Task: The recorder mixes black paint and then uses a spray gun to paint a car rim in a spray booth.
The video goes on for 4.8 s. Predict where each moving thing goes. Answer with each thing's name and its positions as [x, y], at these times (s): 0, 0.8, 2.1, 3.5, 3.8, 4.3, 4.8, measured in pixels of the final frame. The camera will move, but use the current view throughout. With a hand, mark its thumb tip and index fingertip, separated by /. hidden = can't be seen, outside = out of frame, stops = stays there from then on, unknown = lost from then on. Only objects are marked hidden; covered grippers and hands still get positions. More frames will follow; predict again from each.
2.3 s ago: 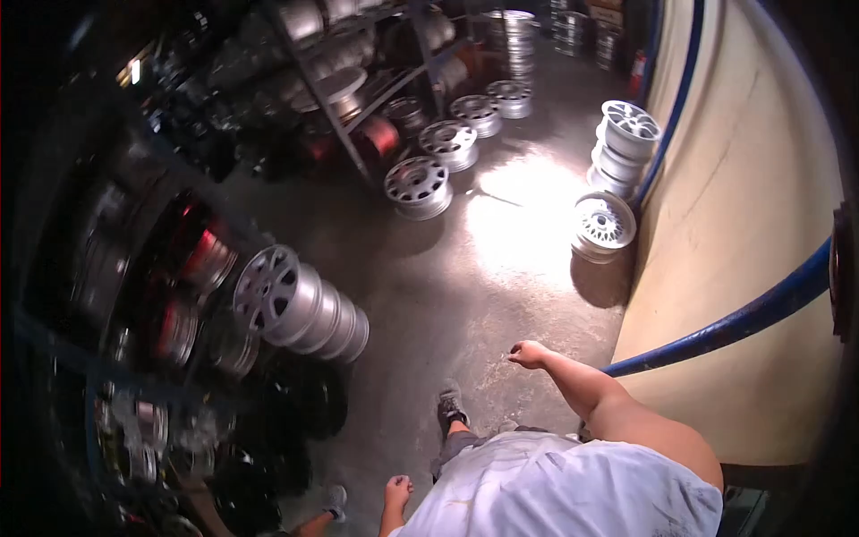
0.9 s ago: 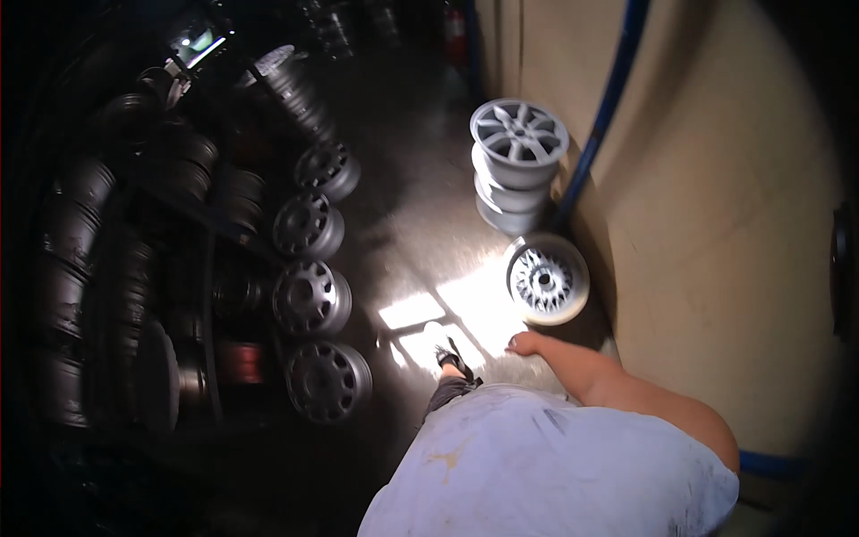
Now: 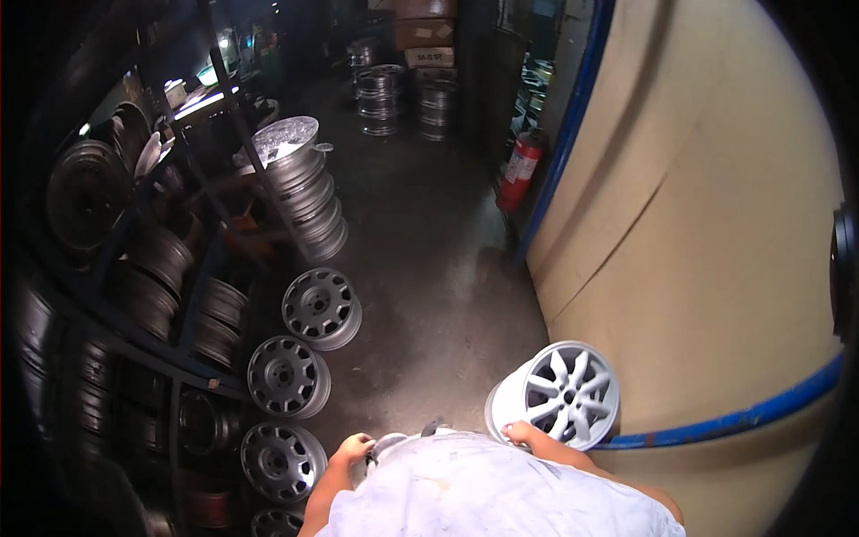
left hand: [376, 441]/[374, 443] [397, 236]/[396, 240] [413, 138]/[412, 142] [454, 130]/[453, 135] [480, 132]/[480, 138] [476, 134]/[474, 139] [459, 118]/[457, 123]
right hand: [498, 433]/[502, 435] [487, 293]/[489, 300] [487, 155]/[490, 162] [576, 112]/[583, 122] [523, 131]/[521, 132] [511, 145]/[512, 146] [482, 142]/[486, 148]

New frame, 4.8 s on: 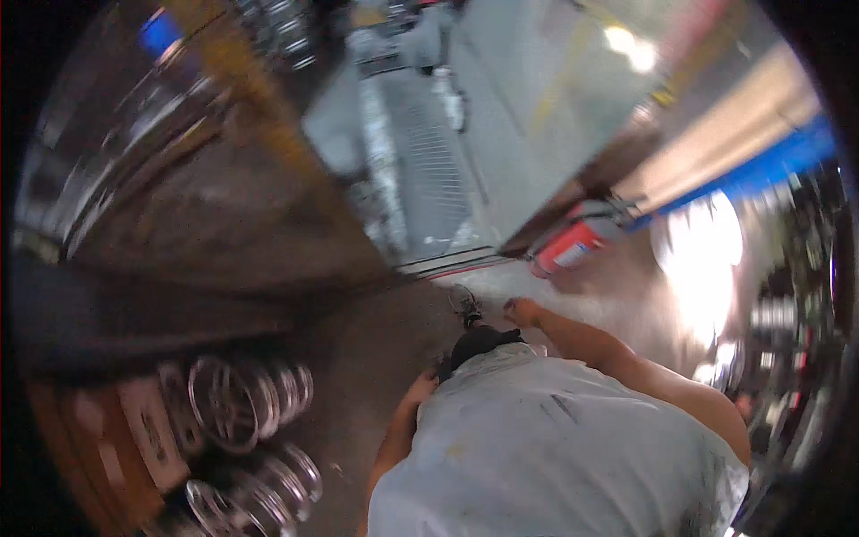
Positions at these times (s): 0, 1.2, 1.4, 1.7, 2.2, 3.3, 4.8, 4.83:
left hand: [444, 379]/[443, 378] [574, 322]/[567, 317] [590, 302]/[583, 300] [608, 299]/[598, 291] [782, 307]/[780, 309] [828, 282]/[826, 285] [766, 269]/[763, 268] [768, 270]/[764, 269]
right hand: [506, 320]/[506, 311] [630, 377]/[625, 379] [621, 401]/[616, 405] [620, 409]/[612, 414] [689, 370]/[682, 372] [738, 347]/[737, 348] [768, 320]/[766, 321] [769, 318]/[767, 319]

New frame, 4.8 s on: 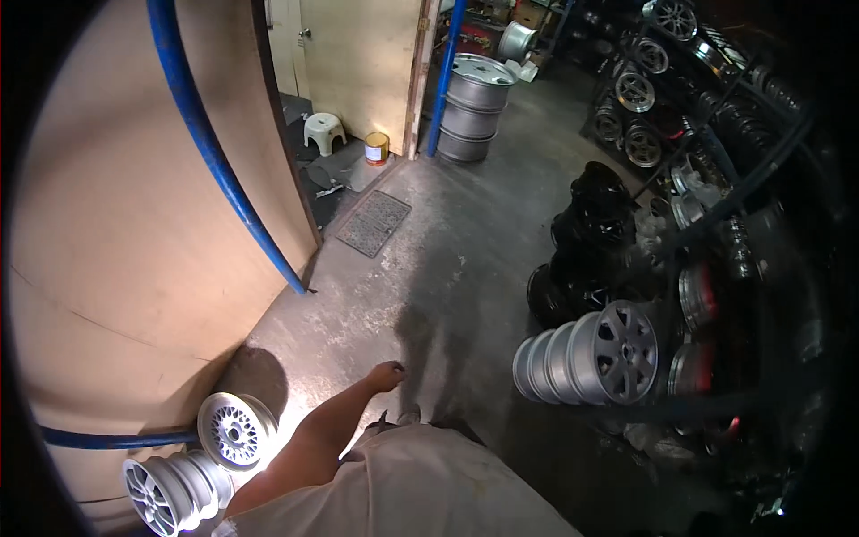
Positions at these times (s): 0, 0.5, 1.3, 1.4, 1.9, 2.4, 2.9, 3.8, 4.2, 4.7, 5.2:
left hand: [404, 378]/[400, 375] [451, 286]/[445, 295] [373, 223]/[367, 228] [366, 185]/[362, 189] [366, 138]/[362, 145] [325, 139]/[323, 145] [261, 147]/[261, 155] [232, 149]/[235, 155] [205, 159]/[208, 164] [166, 181]/[167, 188] [166, 194]/[169, 200]
right hand: [496, 458]/[494, 460] [523, 329]/[522, 331] [457, 186]/[459, 189] [456, 172]/[458, 177] [419, 132]/[421, 135] [353, 101]/[353, 105] [314, 99]/[316, 102] [237, 107]/[238, 109] [208, 125]/[209, 129] [183, 135]/[185, 138] [155, 168]/[157, 168]

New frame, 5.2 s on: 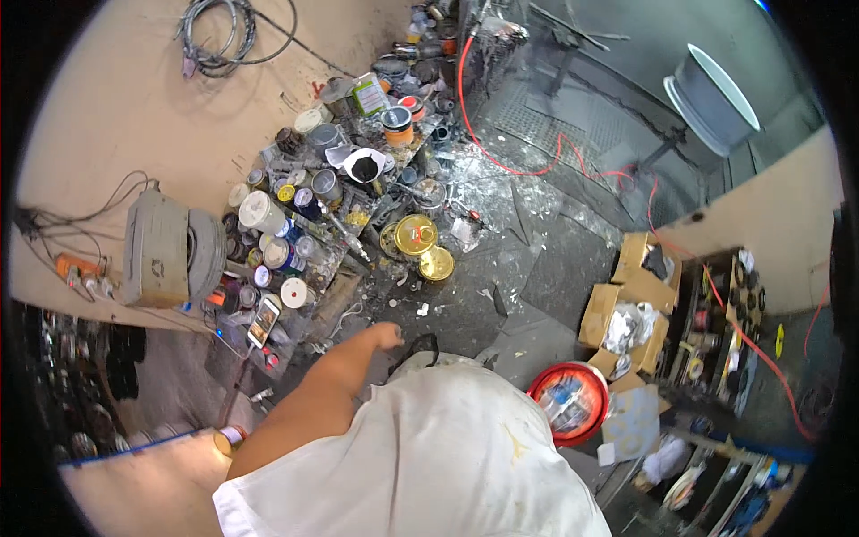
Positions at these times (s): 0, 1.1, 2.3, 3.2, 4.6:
black paint mixing cup: [368, 175] [367, 181] [576, 45] [549, 22] outside
black-stained paper paint strainer: [364, 165] [366, 173] [574, 35] outside outside
flat metal stirring stick with black paint: hidden hidden hidden [565, 26] outside
left hand: [403, 344]/[397, 338] [383, 181]/[358, 203] [580, 65]/[566, 53] [559, 41]/[545, 29] [556, 10]/outside
right hand: [529, 419]/[527, 419] [629, 249]/[628, 251] [586, 58]/[582, 53] outside outside

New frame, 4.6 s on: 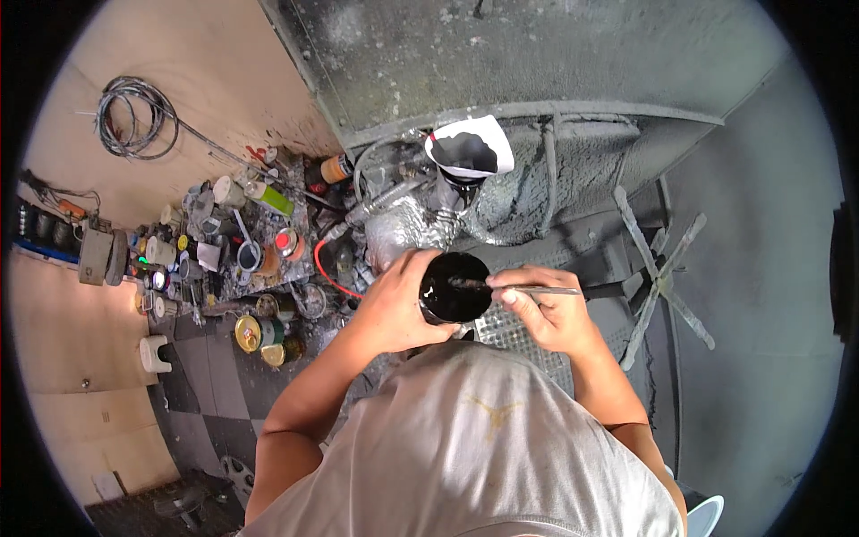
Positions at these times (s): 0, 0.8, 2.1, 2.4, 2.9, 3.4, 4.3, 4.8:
black paint mixing cup: [455, 287] [426, 126] [398, 91] [399, 89] [389, 256] [318, 379] [174, 295] [176, 275]
flat metal stirring stick with black paint: [517, 289] [593, 174] [603, 197] [611, 197] [563, 213] [401, 334] [185, 287] [175, 271]
left hand: [454, 326]/[443, 252] [406, 163]/[395, 87] [387, 134]/[420, 60] [397, 132]/[424, 58] [381, 243]/[337, 211] [389, 347]/[338, 313] [225, 291]/[210, 309] [240, 286]/[229, 304]
right hand: [506, 294]/[501, 289] [612, 187]/[605, 170] [598, 206]/[593, 190] [613, 205]/[607, 190] [608, 222]/[599, 211] [436, 298]/[428, 290] [475, 373]/[485, 368] [434, 383]/[442, 377]

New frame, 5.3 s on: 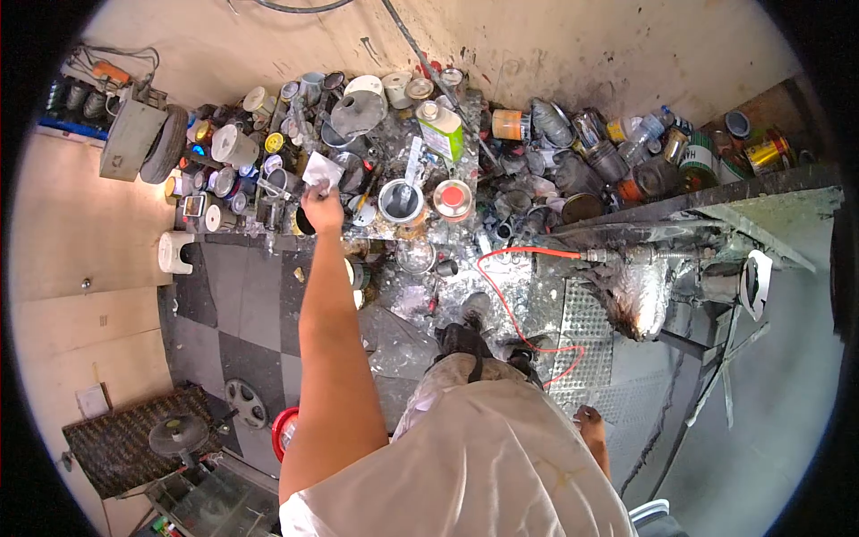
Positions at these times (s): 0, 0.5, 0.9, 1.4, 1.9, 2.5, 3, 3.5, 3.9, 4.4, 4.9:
white paper paint strainer: [322, 172] [312, 146] [524, 340] [570, 365] [579, 388] [583, 372] [590, 359] [596, 346] [601, 335] [584, 377] [543, 358]
plastic cup of grey paint with stick: [400, 200] [400, 200] [400, 200] [400, 202] [407, 224] [410, 215] [405, 177] stops
left hand: [333, 188]/[327, 187] [317, 172]/[317, 172] [499, 341]/[497, 339] [415, 223]/[386, 221] [404, 235]/[390, 219] [406, 226]/[393, 211] [410, 206]/[403, 204] [446, 318]/[444, 315] [427, 350]/[421, 347] [417, 374]/[410, 366] [368, 307]/[366, 303]
right hand: [579, 411]/[579, 407] [573, 396]/[574, 390] [544, 360]/[550, 341] [577, 379]/[580, 376] [578, 398]/[580, 399] [586, 380]/[587, 380] [584, 384]/[585, 385] [601, 357]/[601, 357] [602, 343]/[600, 337] [580, 390]/[583, 383] [552, 362]/[554, 363]

